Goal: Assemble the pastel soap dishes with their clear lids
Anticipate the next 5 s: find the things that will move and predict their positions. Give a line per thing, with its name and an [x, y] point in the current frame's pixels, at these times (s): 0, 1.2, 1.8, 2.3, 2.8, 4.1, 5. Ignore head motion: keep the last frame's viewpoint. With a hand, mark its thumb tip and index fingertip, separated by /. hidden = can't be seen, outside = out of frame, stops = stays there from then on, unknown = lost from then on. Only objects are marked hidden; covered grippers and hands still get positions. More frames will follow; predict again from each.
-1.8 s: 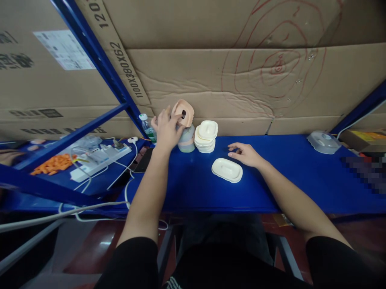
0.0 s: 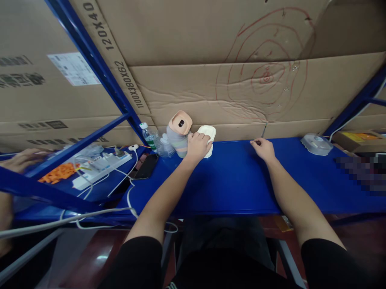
grey soap dish tray: [317, 145] [315, 144] [280, 145] [226, 168] [226, 168] [231, 152] [229, 153]
clear plastic lid: [317, 143] [314, 142] [280, 143] [223, 163] [187, 170] [178, 164] [178, 164]
cream soap dish base: hidden hidden hidden [232, 175] [230, 175] [217, 171] [210, 166]
left hand: [212, 141]/[210, 141] [217, 146]/[212, 141] [225, 167]/[224, 162] [223, 172]/[222, 158] [190, 161]/[184, 167] [214, 181]/[213, 167] [210, 177]/[206, 164]
right hand: [251, 142]/[252, 143] [299, 146]/[314, 142] [276, 149]/[286, 142] [233, 170]/[227, 160] [229, 163]/[228, 153] [237, 145]/[240, 148] [235, 148]/[237, 149]

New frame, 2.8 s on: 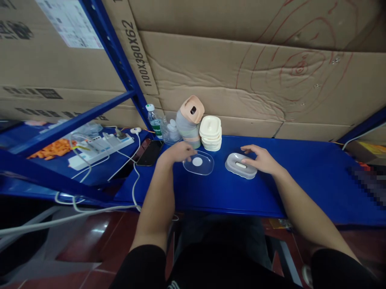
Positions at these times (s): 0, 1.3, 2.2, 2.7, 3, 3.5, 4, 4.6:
grey soap dish tray: [241, 165] [245, 148] [241, 149] [241, 149] [235, 154] [193, 145] [188, 159] [183, 157]
clear plastic lid: [198, 163] [187, 155] stops
cream soap dish base: [240, 173] [226, 167] [219, 161] [225, 161] [223, 165] [218, 160] stops
left hand: [198, 152]/[192, 159] [222, 177]/[221, 161] [217, 172]/[213, 158] [227, 173]/[227, 159] [231, 156]/[227, 146] [198, 153]/[196, 151] [208, 152]/[202, 153] [247, 202]/[251, 169]
right hand: [241, 160]/[240, 149] [251, 142]/[252, 145] [248, 145]/[248, 145] [248, 145]/[250, 146] [244, 148]/[245, 147] [227, 166]/[224, 157] [228, 167]/[226, 156] [244, 147]/[251, 133]

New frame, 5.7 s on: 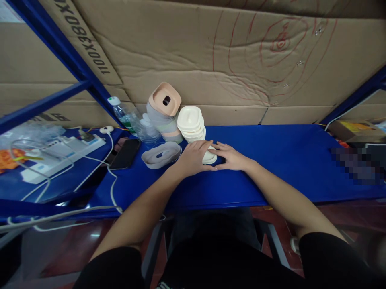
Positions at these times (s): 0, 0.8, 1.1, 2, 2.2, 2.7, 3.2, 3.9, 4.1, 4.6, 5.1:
grey soap dish tray: [162, 156] [154, 155] [154, 155] [217, 148] [220, 140] [227, 157] [221, 157] stops
clear plastic lid: [165, 153] [165, 153] [165, 153] [165, 153] [165, 153] [165, 153] [165, 153] [165, 150] [176, 150] [214, 149] [207, 153]
cream soap dish base: [209, 155] [222, 163] [224, 165] stops
left hand: [214, 168]/[213, 143] [190, 151]/[183, 150] [182, 152]/[180, 147] [217, 164]/[205, 141] [212, 151]/[197, 124] [215, 168]/[215, 154] [212, 168]/[208, 158] [184, 158]/[178, 158] [185, 158]/[183, 159] [204, 151]/[198, 153] [201, 141]/[195, 147]
right hand: [213, 170]/[206, 150] [218, 159]/[222, 157] [218, 159]/[219, 156] [210, 171]/[219, 128] [222, 160]/[226, 123] [234, 172]/[223, 147] [228, 171]/[219, 148] [222, 169]/[218, 144] [222, 164]/[219, 138] [219, 161]/[223, 127] [217, 174]/[217, 135]

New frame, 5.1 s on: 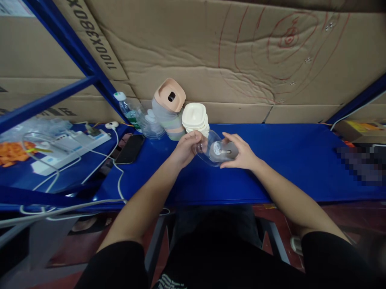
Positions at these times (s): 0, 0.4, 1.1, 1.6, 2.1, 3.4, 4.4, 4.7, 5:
cream soap dish base: [194, 114] [194, 114] [194, 114] [194, 114] [194, 114] [193, 111] [221, 160] stops
grey soap dish tray: [225, 151] [225, 151] [225, 151] [224, 149] [277, 133] [311, 133] stops
clear plastic lid: [212, 149] [222, 144] [225, 148] [224, 146] [278, 131] [311, 131] stops
left hand: [206, 137]/[199, 143] [209, 136]/[204, 142] [214, 148]/[216, 147] [213, 146]/[215, 150] [218, 156]/[215, 149] [192, 131]/[191, 126] [206, 143]/[205, 140] [178, 117]/[167, 101] [174, 115]/[172, 113]
right hand: [220, 171]/[221, 132] [224, 159]/[224, 127] [230, 164]/[224, 139] [229, 159]/[224, 136] [275, 138]/[283, 126] [259, 133]/[264, 125] [230, 158]/[233, 153] [230, 154]/[231, 148] [230, 154]/[230, 147]

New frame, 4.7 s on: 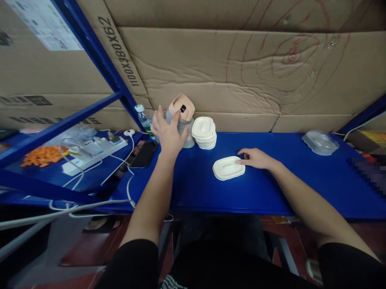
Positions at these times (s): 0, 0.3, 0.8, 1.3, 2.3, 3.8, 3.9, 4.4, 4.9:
pink soap dish tray: [182, 108] [183, 107] [199, 104] [243, 149] [231, 161] stops
clear plastic lid: [164, 130] [164, 130] [164, 130] [164, 130] [164, 130] [158, 123] [157, 122] [151, 118] [185, 133]
left hand: [188, 127]/[179, 113] [185, 125]/[183, 123] [190, 127]/[188, 127] [219, 150]/[220, 155] [222, 163]/[222, 164] [174, 135]/[161, 118] [174, 134]/[160, 117] [173, 125]/[163, 123] unknown
right hand: [236, 163]/[237, 156] [237, 162]/[237, 155] [238, 155]/[238, 141] [246, 152]/[244, 153] [237, 157]/[251, 168] [237, 159]/[250, 166] [237, 159]/[250, 165] [237, 159]/[250, 165] [241, 150]/[244, 141]

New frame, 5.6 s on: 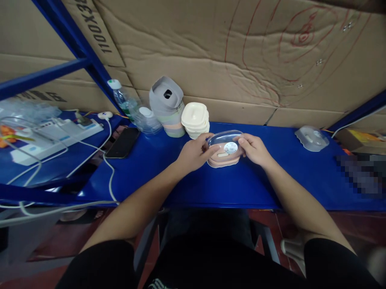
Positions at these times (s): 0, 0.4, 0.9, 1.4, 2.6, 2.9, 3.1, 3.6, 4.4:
pink soap dish tray: [224, 157] [224, 157] [224, 157] [224, 157] [289, 134] [289, 133] [297, 138] stops
clear plastic lid: [225, 145] [224, 149] [224, 152] [224, 154] [290, 132] [289, 129] [297, 134] stops
cream soap dish base: [195, 114] [195, 114] [195, 114] [195, 114] [195, 114] [195, 115] [196, 115] [195, 113] [226, 161]
left hand: [217, 146]/[213, 139] [215, 145]/[213, 145] [215, 146]/[213, 152] [216, 146]/[213, 154] [218, 154]/[213, 148] [203, 136]/[200, 125] [197, 133]/[192, 121] [194, 131]/[192, 125] [208, 159]/[215, 156]
right hand: [238, 138]/[233, 142] [232, 141]/[231, 142] [231, 144]/[232, 148] [229, 152]/[227, 142] [284, 136]/[289, 129] [279, 131]/[285, 126] [269, 131]/[274, 125] [260, 135]/[263, 128] [238, 148]/[237, 141]

